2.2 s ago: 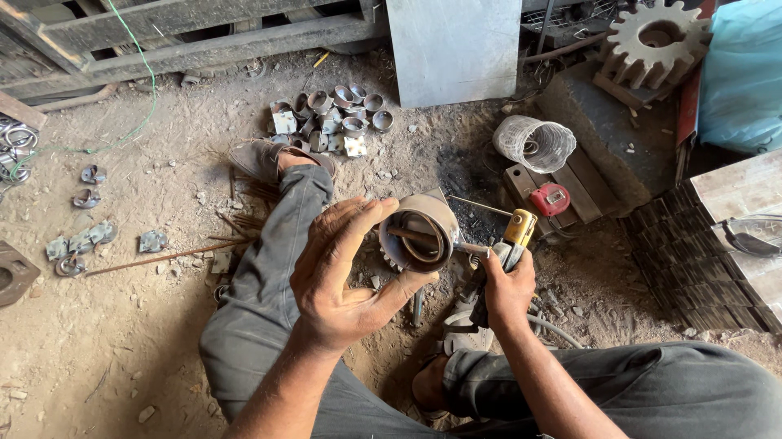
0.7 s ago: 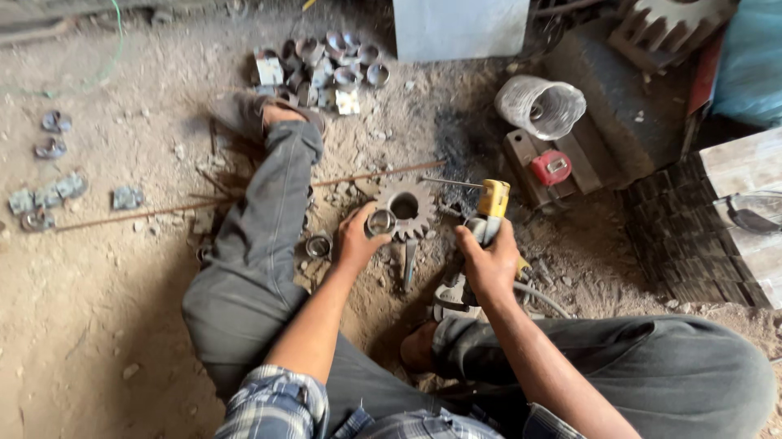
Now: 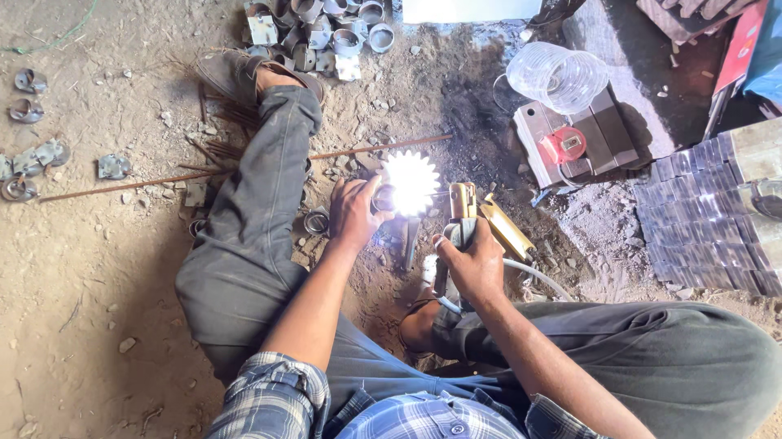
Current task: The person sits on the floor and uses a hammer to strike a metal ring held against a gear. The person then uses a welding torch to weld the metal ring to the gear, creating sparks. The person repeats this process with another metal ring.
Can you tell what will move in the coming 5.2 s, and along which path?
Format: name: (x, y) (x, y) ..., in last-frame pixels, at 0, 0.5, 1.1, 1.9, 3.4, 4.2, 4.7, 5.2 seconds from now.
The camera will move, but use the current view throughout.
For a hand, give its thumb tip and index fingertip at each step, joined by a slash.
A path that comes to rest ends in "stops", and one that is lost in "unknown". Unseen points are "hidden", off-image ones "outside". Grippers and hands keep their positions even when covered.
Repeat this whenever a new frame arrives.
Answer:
yellow and black welding electrode holder: (462, 224) (462, 222) (461, 223) (480, 205) (462, 226) (460, 227) (463, 225) (489, 213)
left hand: (390, 215)/(379, 177) (388, 215)/(379, 177) (389, 213)/(377, 178) (388, 208)/(360, 180) (383, 208)/(386, 209) (383, 209)/(386, 212) (374, 210)/(383, 203) (383, 209)/(389, 212)
right hand: (438, 240)/(459, 234) (440, 235)/(464, 219) (437, 238)/(457, 231) (455, 214)/(482, 201) (439, 236)/(457, 234) (438, 237)/(457, 234) (438, 236)/(454, 235) (464, 219)/(478, 218)

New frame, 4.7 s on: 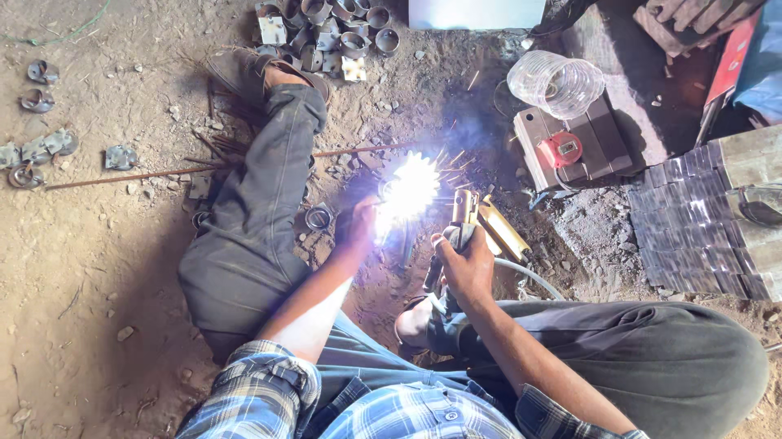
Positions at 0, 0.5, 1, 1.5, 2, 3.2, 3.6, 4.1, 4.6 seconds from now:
metal ring with pin and inner ring: (391, 191) (391, 188) (390, 190) (392, 191) (417, 179) (200, 262) hidden hidden hidden
yellow and black welding electrode holder: (462, 227) (488, 216) (494, 218) (492, 218) (509, 218) (515, 258) (516, 254) (542, 252) (536, 265)
left hand: (375, 210)/(384, 204) (383, 210)/(389, 213) (391, 209)/(392, 204) (389, 202)/(390, 205) (401, 206)/(402, 202) (206, 272)/(198, 260) (219, 265)/(198, 240) (175, 241)/(161, 218) (359, 216)/(360, 201)
right hand: (437, 237)/(453, 236) (464, 222)/(477, 221) (469, 218)/(482, 220) (466, 220)/(480, 222) (484, 218)/(496, 217) (497, 248)/(511, 249) (490, 242)/(501, 243) (538, 234)/(536, 238) (530, 235)/(554, 220)

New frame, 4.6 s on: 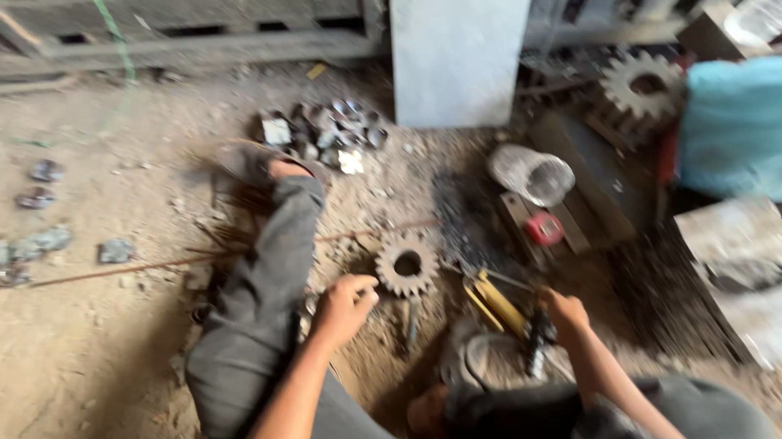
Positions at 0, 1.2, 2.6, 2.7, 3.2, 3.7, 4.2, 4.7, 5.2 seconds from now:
yellow and black welding electrode holder: (539, 335) (540, 302) stops
wide metal ring with side holes: hidden hidden (472, 300) (470, 300) (481, 279) (482, 280) (479, 285) (468, 268) (458, 263)
left hand: (375, 296)/(375, 280) (360, 132)/(359, 135) (394, 294)/(396, 288) (398, 297)/(400, 291) (286, 251)/(278, 257) (188, 233)/(183, 236) (206, 243)/(202, 246) (233, 241)/(227, 244) (191, 211)/(190, 215)
right hand: (530, 305)/(549, 290) (473, 265)/(473, 241) (465, 328)/(480, 279) (462, 331)/(476, 281) (471, 302)/(490, 264) (479, 300)/(492, 263) (474, 302)/(488, 267) (465, 289)/(477, 253) (451, 285)/(462, 247)

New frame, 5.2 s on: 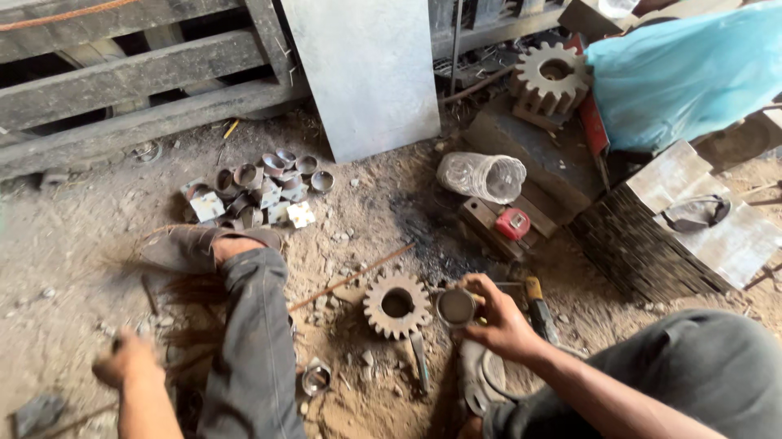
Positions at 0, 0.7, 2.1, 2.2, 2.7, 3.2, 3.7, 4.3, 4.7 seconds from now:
wide metal ring with side holes: (456, 306) (488, 335) (486, 338) (485, 338) (479, 336) (474, 340) (476, 329) (485, 342) (489, 348)
short rusty metal rod: hidden (380, 306) (450, 382) (450, 383) (452, 385) (458, 394) (461, 392) (463, 404) (455, 398)
left hand: (119, 327)/(119, 331) (373, 335)/(382, 337) (431, 421)/(447, 435) (433, 420)/(448, 433) (437, 425)/(438, 423) (447, 435)/(443, 437) (439, 434)/(442, 431) outside/(432, 434) outside/(433, 433)
right hand: (454, 331)/(455, 289) (482, 363)/(493, 315) (498, 363)/(479, 313) (497, 361)/(477, 314) (491, 349)/(471, 315) (490, 351)/(467, 321) (495, 343)/(477, 311) (500, 366)/(475, 317) (502, 376)/(479, 318)

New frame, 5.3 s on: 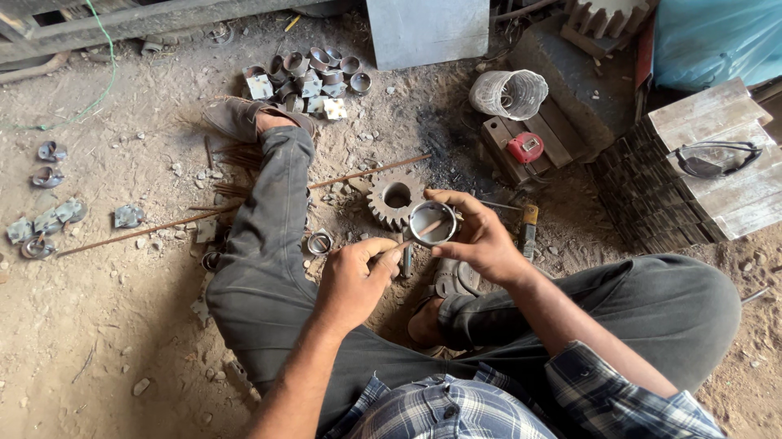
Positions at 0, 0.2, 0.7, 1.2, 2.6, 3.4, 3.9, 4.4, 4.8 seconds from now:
wide metal ring with side holes: (431, 223) (435, 220) (423, 237) (413, 232) (410, 217) (419, 230) (434, 224) (441, 219) (440, 218)
short rusty metal rod: (417, 237) (420, 231) (419, 237) (410, 235) (411, 222) (420, 239) (427, 231) (435, 230) (432, 227)
thin shiny metal ring: hidden hidden hidden hidden hidden (419, 228) (434, 224) (441, 220) (440, 218)
left hand: (396, 253)/(398, 251) (399, 257)/(398, 250) (410, 252)/(400, 224) (408, 240)/(411, 227) (412, 231)/(402, 212) (421, 246)/(414, 222) (420, 242)/(429, 233) (425, 246)/(428, 258) (421, 247)/(420, 253)
right hand: (435, 251)/(433, 197) (434, 250)/(434, 196) (427, 266)/(421, 217) (500, 151)/(502, 131) (515, 155)/(511, 140) (430, 243)/(424, 223) (428, 249)/(430, 201) (436, 244)/(440, 196) (435, 244)/(442, 191)

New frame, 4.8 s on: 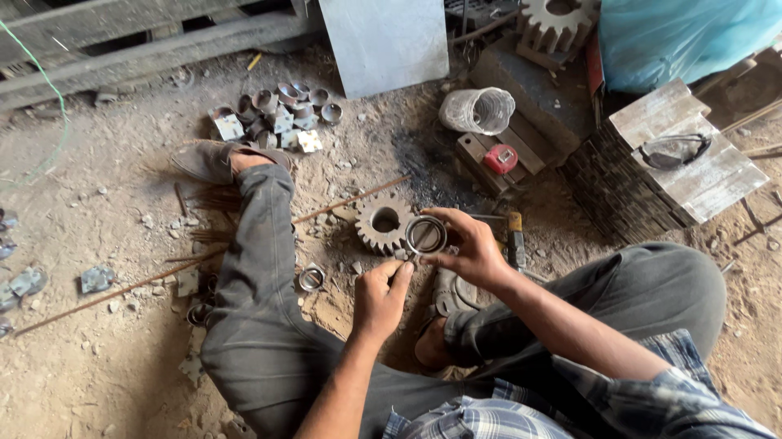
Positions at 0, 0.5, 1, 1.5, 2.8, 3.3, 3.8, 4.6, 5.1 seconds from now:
wide metal ring with side holes: (425, 235) (441, 233) (450, 227) (461, 215) (441, 217) (445, 227) (443, 228) (441, 229) (433, 234)
short rusty metal rod: (418, 245) (427, 241) (434, 233) (453, 226) (430, 228) hidden hidden (423, 240) (422, 240)
thin shiny metal ring: (425, 235) (440, 231) (450, 225) (461, 215) (441, 217) (445, 227) (443, 228) (441, 230) (433, 234)
left hand: (410, 266)/(410, 271) (418, 262)/(417, 260) (424, 254)/(430, 252) (439, 248)/(439, 253) (418, 255)/(422, 270) unknown
right hand: (423, 262)/(423, 210) (434, 256)/(442, 206) (454, 245)/(459, 197) (453, 247)/(469, 180) (448, 251)/(455, 192) (446, 265)/(454, 202) (435, 253)/(431, 213) (445, 256)/(460, 188) (441, 257)/(461, 190)

